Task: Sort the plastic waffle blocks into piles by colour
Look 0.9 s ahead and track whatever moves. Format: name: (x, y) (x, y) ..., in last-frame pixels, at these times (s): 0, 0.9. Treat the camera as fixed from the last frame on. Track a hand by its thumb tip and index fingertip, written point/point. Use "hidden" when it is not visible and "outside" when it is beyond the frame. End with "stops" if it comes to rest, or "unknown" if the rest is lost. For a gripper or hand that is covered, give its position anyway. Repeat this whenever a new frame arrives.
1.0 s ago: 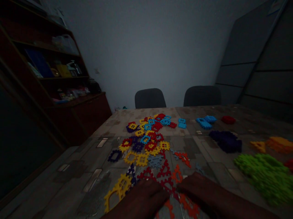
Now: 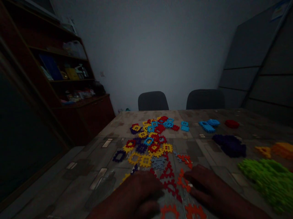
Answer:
left hand: (152, 189)/(158, 181) (132, 203)/(141, 187)
right hand: (192, 188)/(185, 182) (188, 186)/(182, 174)

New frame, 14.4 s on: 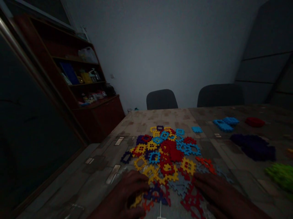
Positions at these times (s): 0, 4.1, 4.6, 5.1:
orange triangular waffle block: (206, 164) (212, 200) (221, 209) (221, 198)
right hand: (211, 206)/(192, 185) (216, 199)/(209, 193) outside/(220, 208) (220, 195)/(228, 209)

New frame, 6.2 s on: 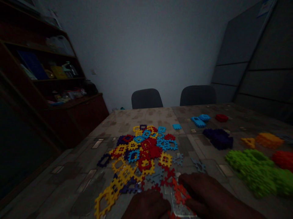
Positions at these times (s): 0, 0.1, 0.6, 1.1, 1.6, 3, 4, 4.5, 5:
orange waffle block with round hole: hidden hidden hidden (168, 216) (168, 216) (184, 196) (187, 200) (187, 197) (186, 197)
left hand: (170, 210)/(166, 214) (168, 211)/(165, 214) (171, 209)/(167, 213) (163, 202)/(168, 205) (153, 190)/(162, 192) (156, 196)/(165, 197) stops
right hand: (192, 205)/(180, 193) (194, 208)/(179, 194) (193, 205)/(183, 197) (193, 207)/(182, 202) outside/(173, 213) (183, 185)/(177, 188) (191, 194)/(186, 200) (193, 207)/(183, 179) (193, 205)/(182, 187)

